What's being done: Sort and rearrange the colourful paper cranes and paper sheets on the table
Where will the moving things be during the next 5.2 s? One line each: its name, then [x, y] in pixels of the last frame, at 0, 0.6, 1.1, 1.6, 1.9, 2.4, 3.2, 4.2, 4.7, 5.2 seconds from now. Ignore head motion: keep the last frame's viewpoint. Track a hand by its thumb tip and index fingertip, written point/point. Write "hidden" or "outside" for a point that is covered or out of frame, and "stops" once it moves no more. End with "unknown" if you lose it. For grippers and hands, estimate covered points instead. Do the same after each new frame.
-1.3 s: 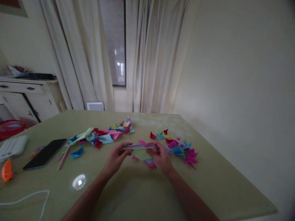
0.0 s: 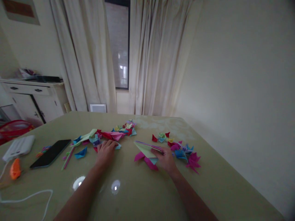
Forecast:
stack of folded paper planes: [149, 149] [153, 146] [148, 150] [147, 151] [148, 150] [148, 151] [151, 146] [151, 150] [145, 151] [144, 155]
light blue paper plane: [117, 146] [129, 144] [143, 159] [145, 159] [148, 156] [148, 156] [151, 150] [154, 159] [155, 164] [153, 169]
pink paper plane: [117, 136] [117, 136] [117, 136] [117, 136] [117, 136] [117, 136] hidden [144, 154] [143, 160] [142, 165]
left hand: [115, 146]/[118, 145] [119, 147]/[123, 145] [131, 156]/[137, 157] [135, 154]/[135, 148] [133, 150]/[133, 146] [131, 148]/[133, 146] unknown
right hand: [151, 149]/[150, 151] [154, 147]/[153, 147] [149, 153]/[146, 152] [147, 154]/[146, 156] [150, 152]/[148, 153] [150, 152]/[149, 153] [153, 147]/[150, 144] [151, 151]/[148, 149] [149, 153]/[146, 151] [148, 157]/[143, 156]

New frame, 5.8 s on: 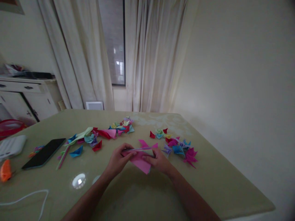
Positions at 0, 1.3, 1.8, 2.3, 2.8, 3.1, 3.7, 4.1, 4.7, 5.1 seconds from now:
stack of folded paper planes: [141, 151] [146, 146] [151, 141] [150, 142] [150, 142] [150, 141] [149, 145] [142, 149] [146, 148] [145, 150]
pink paper plane: [142, 160] [147, 154] [150, 147] [149, 147] [149, 146] [149, 147] [151, 155] hidden hidden hidden
pink paper plane: [111, 133] [113, 136] [128, 146] [127, 151] [124, 148] [122, 141] [136, 152] [137, 160] [139, 156] [139, 160]
red paper plane: [104, 134] hidden [127, 153] [124, 159] [127, 144] stops
left hand: [136, 152]/[133, 151] [110, 133]/[114, 131] [124, 145]/[126, 145] [119, 148]/[122, 148] [119, 148]/[119, 147] [119, 146]/[120, 140] [127, 151]/[128, 149] [131, 156]/[129, 156] [129, 154]/[130, 152] [130, 153]/[132, 153]
right hand: [142, 157]/[141, 155] [148, 148]/[150, 155] [153, 142]/[150, 142] [152, 142]/[150, 143] [152, 142]/[151, 143] [152, 142]/[151, 143] [148, 147]/[145, 147] [145, 154]/[141, 153] [146, 152]/[142, 148] [144, 154]/[139, 151]

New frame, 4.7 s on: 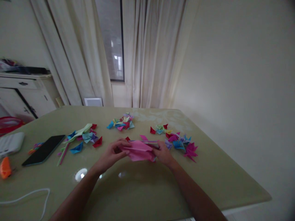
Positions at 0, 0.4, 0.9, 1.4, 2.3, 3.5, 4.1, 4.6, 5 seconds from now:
stack of folded paper planes: [147, 144] [145, 146] [145, 147] [145, 147] [143, 151] [145, 148] [145, 150] [146, 149] [149, 142]
pink paper plane: [140, 151] [140, 155] [143, 153] [144, 156] [143, 160] [145, 156] [145, 158] [147, 156] [148, 147]
red paper plane: [128, 139] [128, 139] [128, 139] [128, 139] [128, 139] [128, 139] [128, 139] [128, 139] [122, 144]
left hand: [130, 150]/[131, 147] [130, 148]/[132, 148] [132, 148]/[133, 149] [134, 153]/[136, 153] [133, 154]/[134, 153] [133, 149]/[135, 147] [133, 151]/[135, 148] [131, 150]/[136, 146] [117, 145]/[117, 144]
right hand: [147, 147]/[142, 144] [145, 149]/[140, 147] [143, 156]/[139, 149] unknown

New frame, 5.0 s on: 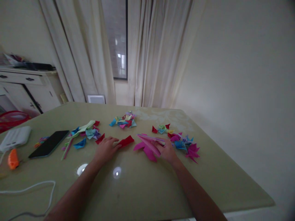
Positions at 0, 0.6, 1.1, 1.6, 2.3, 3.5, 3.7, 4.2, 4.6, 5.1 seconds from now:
stack of folded paper planes: [151, 141] [152, 140] [148, 143] [151, 144] [147, 145] [146, 148] [146, 148] [147, 148] [148, 150] [148, 144]
red paper plane: [124, 142] [131, 135] [141, 153] [142, 147] [145, 154] [145, 156] [146, 157] [147, 156] [149, 158] [154, 148]
left hand: [119, 142]/[119, 141] [126, 141]/[124, 133] [134, 152]/[129, 144] [133, 146]/[125, 144] [135, 150]/[137, 151] [135, 149]/[137, 149] [135, 150]/[136, 149] [135, 150]/[137, 146] [134, 150]/[137, 149] [134, 129]/[136, 129]
right hand: [152, 140]/[149, 139] [153, 139]/[150, 137] [148, 145]/[144, 143] [148, 147]/[144, 144] [146, 149]/[141, 148] [146, 150]/[142, 148] [146, 151]/[142, 149] [146, 151]/[142, 149] [147, 154]/[141, 149] [151, 145]/[146, 145]

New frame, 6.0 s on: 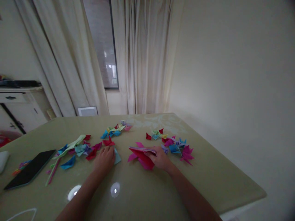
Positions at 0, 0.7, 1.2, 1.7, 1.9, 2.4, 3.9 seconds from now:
stack of folded paper planes: [143, 151] [144, 151] [145, 148] [144, 150] [143, 150] [142, 151] [138, 160]
light blue paper plane: [117, 157] [125, 153] [122, 151] [116, 151] [119, 151] [135, 160] [142, 170]
left hand: [115, 153]/[113, 153] [116, 157]/[123, 150] [116, 154]/[120, 153] [116, 143]/[118, 143] [119, 145]/[121, 145] [129, 152]/[128, 147] [136, 163]/[133, 159]
right hand: [145, 152]/[140, 150] [144, 151]/[140, 148] [146, 149]/[141, 146] [145, 151]/[140, 148] [145, 152]/[139, 148] [144, 152]/[138, 150] [141, 165]/[136, 160]

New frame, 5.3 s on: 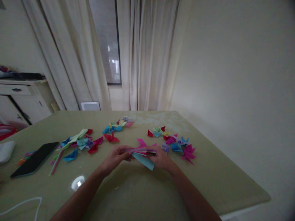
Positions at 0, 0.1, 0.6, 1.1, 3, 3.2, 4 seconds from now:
stack of folded paper planes: [143, 152] [144, 151] [142, 150] [139, 154] [165, 134] [165, 134] hidden
light blue paper plane: [145, 161] [145, 160] [143, 157] [141, 161] [162, 136] [162, 137] hidden
light green paper pinwheel: [77, 137] [77, 137] [77, 137] hidden [110, 130] [124, 141] [146, 143]
left hand: [134, 152]/[136, 151] [134, 151]/[136, 150] [131, 126]/[128, 121] [122, 127]/[121, 126] [109, 121]/[110, 116] [120, 129]/[121, 122] [131, 133]/[130, 127]
right hand: [146, 157]/[137, 151] [146, 155]/[138, 150] [147, 153]/[138, 149] [146, 160]/[135, 151] [164, 133]/[164, 134] [164, 133]/[164, 134] unknown

